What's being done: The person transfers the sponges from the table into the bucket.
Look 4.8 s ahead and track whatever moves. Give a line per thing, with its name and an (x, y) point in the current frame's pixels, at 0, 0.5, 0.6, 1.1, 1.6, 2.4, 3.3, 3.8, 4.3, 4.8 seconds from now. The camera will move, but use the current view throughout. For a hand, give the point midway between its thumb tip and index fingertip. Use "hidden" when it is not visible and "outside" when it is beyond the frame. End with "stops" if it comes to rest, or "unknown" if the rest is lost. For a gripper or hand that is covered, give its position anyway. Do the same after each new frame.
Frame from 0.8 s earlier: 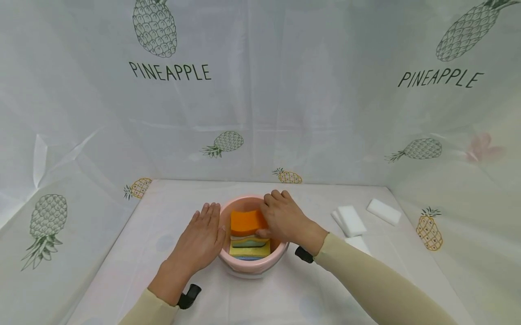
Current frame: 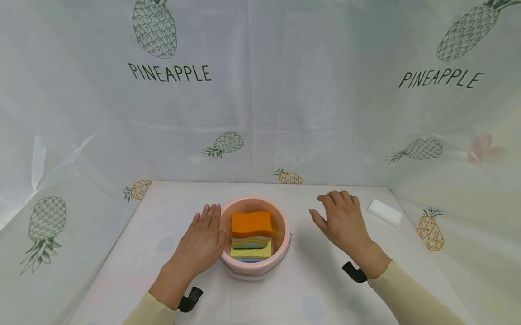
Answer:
white sponge: (359, 250) (359, 250) (359, 250) (361, 254) (360, 253) (314, 210) (255, 232) (253, 238) (249, 253) (251, 253)
right hand: (319, 209) (369, 236) (372, 245) (374, 272) (373, 270) (326, 220) (264, 236) (263, 242) (262, 244) (270, 238)

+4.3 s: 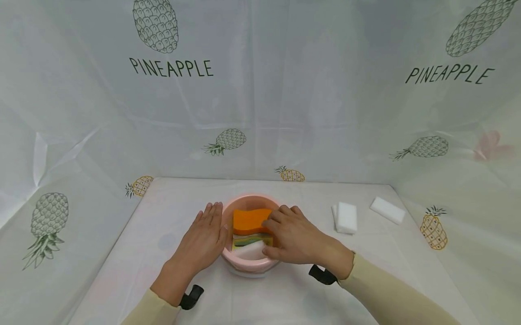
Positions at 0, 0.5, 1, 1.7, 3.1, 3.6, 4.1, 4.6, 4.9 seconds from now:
white sponge: (347, 218) (347, 218) (347, 218) (346, 214) (337, 212) (330, 203) (311, 190) (263, 217) (255, 230)
right hand: (264, 242) (272, 236) (307, 210) (351, 225) (347, 224) (341, 212) (321, 198) (274, 218) (264, 232)

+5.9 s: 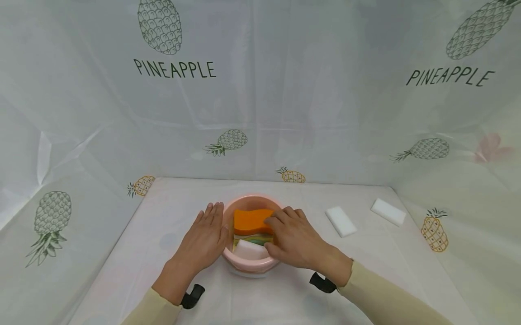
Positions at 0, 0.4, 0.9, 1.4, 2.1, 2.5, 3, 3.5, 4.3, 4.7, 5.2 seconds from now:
white sponge: (341, 221) (341, 221) (341, 221) (338, 219) (340, 219) (338, 215) (336, 206) (318, 192) (262, 230) (256, 238) (255, 243)
right hand: (268, 235) (302, 211) (345, 211) (353, 229) (351, 232) (351, 230) (347, 218) (331, 200) (271, 233) (264, 240) (262, 243)

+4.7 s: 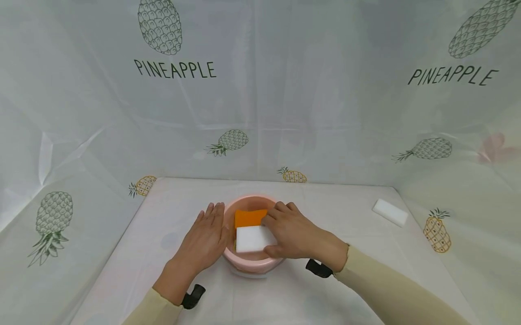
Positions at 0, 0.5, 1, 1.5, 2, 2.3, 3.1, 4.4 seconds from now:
right hand: (264, 241) (263, 244) (263, 246) (272, 233) (287, 213) (305, 204) (376, 205) (404, 218)

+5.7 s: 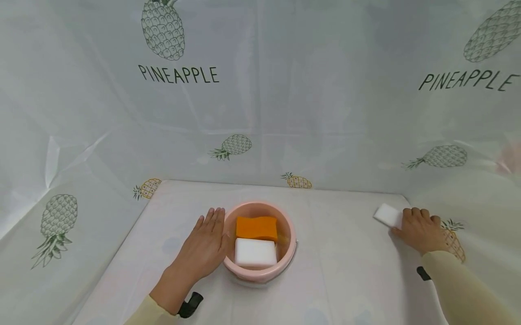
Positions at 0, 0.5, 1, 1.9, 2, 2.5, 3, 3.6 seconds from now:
white sponge: (390, 217) (375, 212) (362, 209) (325, 197) (317, 195) (267, 211) (255, 225) (256, 226)
right hand: (407, 228) (392, 223) (378, 218) (339, 202) (331, 201) (279, 214) (264, 225) (264, 226)

